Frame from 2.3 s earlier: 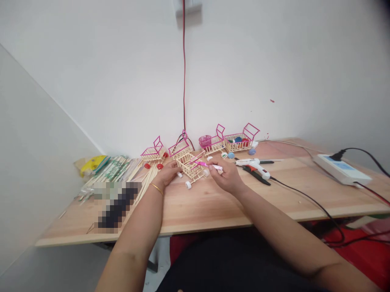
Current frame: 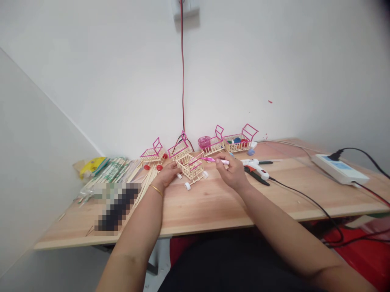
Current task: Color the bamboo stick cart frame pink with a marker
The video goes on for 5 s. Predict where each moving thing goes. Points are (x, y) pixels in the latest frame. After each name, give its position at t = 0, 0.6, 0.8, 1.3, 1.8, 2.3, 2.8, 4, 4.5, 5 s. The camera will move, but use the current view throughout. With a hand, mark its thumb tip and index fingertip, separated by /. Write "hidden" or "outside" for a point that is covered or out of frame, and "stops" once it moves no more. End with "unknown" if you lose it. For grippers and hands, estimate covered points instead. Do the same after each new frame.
pink and white marker: (216, 161) (216, 161) (213, 164) (215, 163) (214, 163) (213, 164) (215, 162) (208, 168) (208, 167) (221, 156)
left hand: (185, 171)/(187, 163) (185, 171)/(187, 163) (185, 171)/(187, 163) (185, 170)/(187, 163) (185, 171)/(187, 162) (185, 171)/(187, 163) (186, 170)/(188, 162) (185, 171)/(187, 163) (185, 171)/(187, 163) (182, 171)/(179, 155)
right hand: (217, 160)/(215, 162) (215, 162)/(213, 163) (213, 164)/(210, 165) (214, 162)/(212, 163) (213, 163)/(211, 164) (213, 163)/(211, 164) (214, 162)/(213, 163) (208, 169)/(204, 168) (210, 168)/(206, 167) (218, 159)/(213, 158)

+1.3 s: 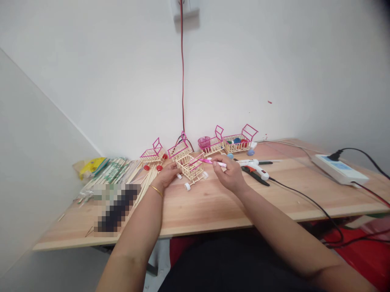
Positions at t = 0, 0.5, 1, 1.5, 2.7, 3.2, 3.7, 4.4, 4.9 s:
pink and white marker: (214, 163) (214, 163) (213, 164) (215, 162) (208, 168) (208, 168) (220, 157) (231, 147) (230, 136)
left hand: (185, 171)/(187, 163) (185, 171)/(187, 163) (185, 171)/(187, 163) (185, 171)/(188, 163) (185, 171)/(187, 163) (185, 171)/(187, 163) (182, 171)/(178, 155) (178, 174)/(177, 160) (171, 161)/(169, 167)
right hand: (213, 163)/(211, 163) (213, 163)/(211, 164) (213, 164)/(211, 165) (214, 162)/(212, 163) (208, 169)/(204, 169) (210, 168)/(206, 167) (218, 159)/(213, 158) (228, 155)/(223, 154) (228, 151)/(222, 145)

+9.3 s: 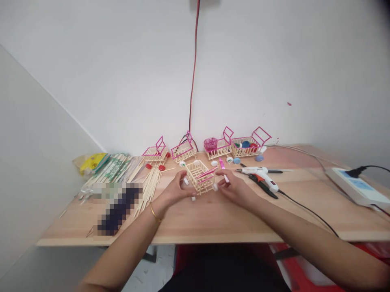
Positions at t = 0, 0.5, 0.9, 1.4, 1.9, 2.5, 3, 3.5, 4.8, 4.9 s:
pink and white marker: (224, 170) (217, 130) (211, 138) (217, 132) (242, 175) (226, 189) (226, 185) (226, 188) (236, 180) (236, 180)
right hand: (220, 185)/(218, 174) (215, 127)/(215, 131) (208, 137)/(212, 140) (216, 130)/(217, 133) (251, 179)/(251, 182) (228, 196)/(224, 189) (229, 191)/(225, 185) (228, 193)/(223, 186) (238, 185)/(234, 178) (239, 185)/(235, 178)

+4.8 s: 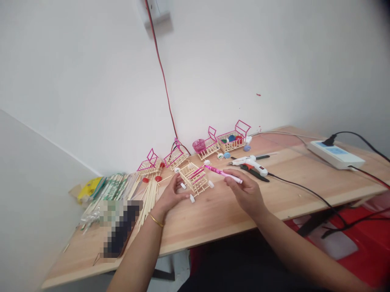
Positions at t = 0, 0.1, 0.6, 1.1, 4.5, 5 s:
pink and white marker: (224, 174) (224, 174) (223, 176) (225, 174) (222, 181) (221, 184)
right hand: (226, 178)/(222, 172) (227, 178)/(223, 172) (225, 181)/(221, 175) (227, 179)/(224, 172) (224, 185)/(220, 180) (224, 187)/(220, 182)

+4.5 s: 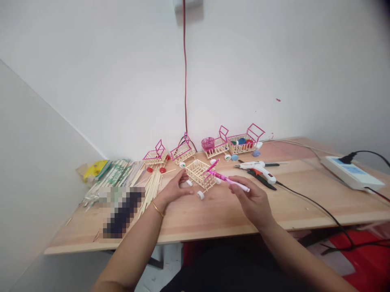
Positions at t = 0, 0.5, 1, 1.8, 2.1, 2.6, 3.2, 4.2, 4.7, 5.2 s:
pink and white marker: (230, 181) (229, 184) (241, 169) (225, 164) (225, 165) (230, 156) (224, 142) (218, 147) (208, 148) (210, 147)
right hand: (232, 185)/(227, 180) (231, 187)/(228, 182) (246, 177)/(240, 170) (221, 176)/(221, 158) (221, 176)/(221, 158) (227, 163)/(225, 149) (226, 141)/(221, 141) (216, 147)/(217, 149) (205, 147)/(206, 150) (207, 147)/(208, 149)

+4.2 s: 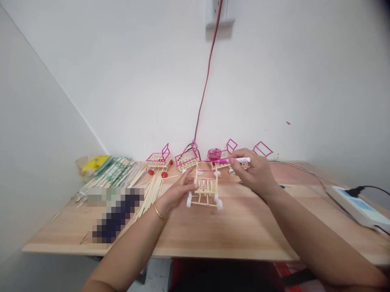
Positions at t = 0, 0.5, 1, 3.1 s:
pink and white marker: (233, 161) (222, 160) stops
right hand: (231, 160)/(230, 162) (220, 159)/(220, 162) (221, 158)/(221, 161) (216, 160)/(217, 162)

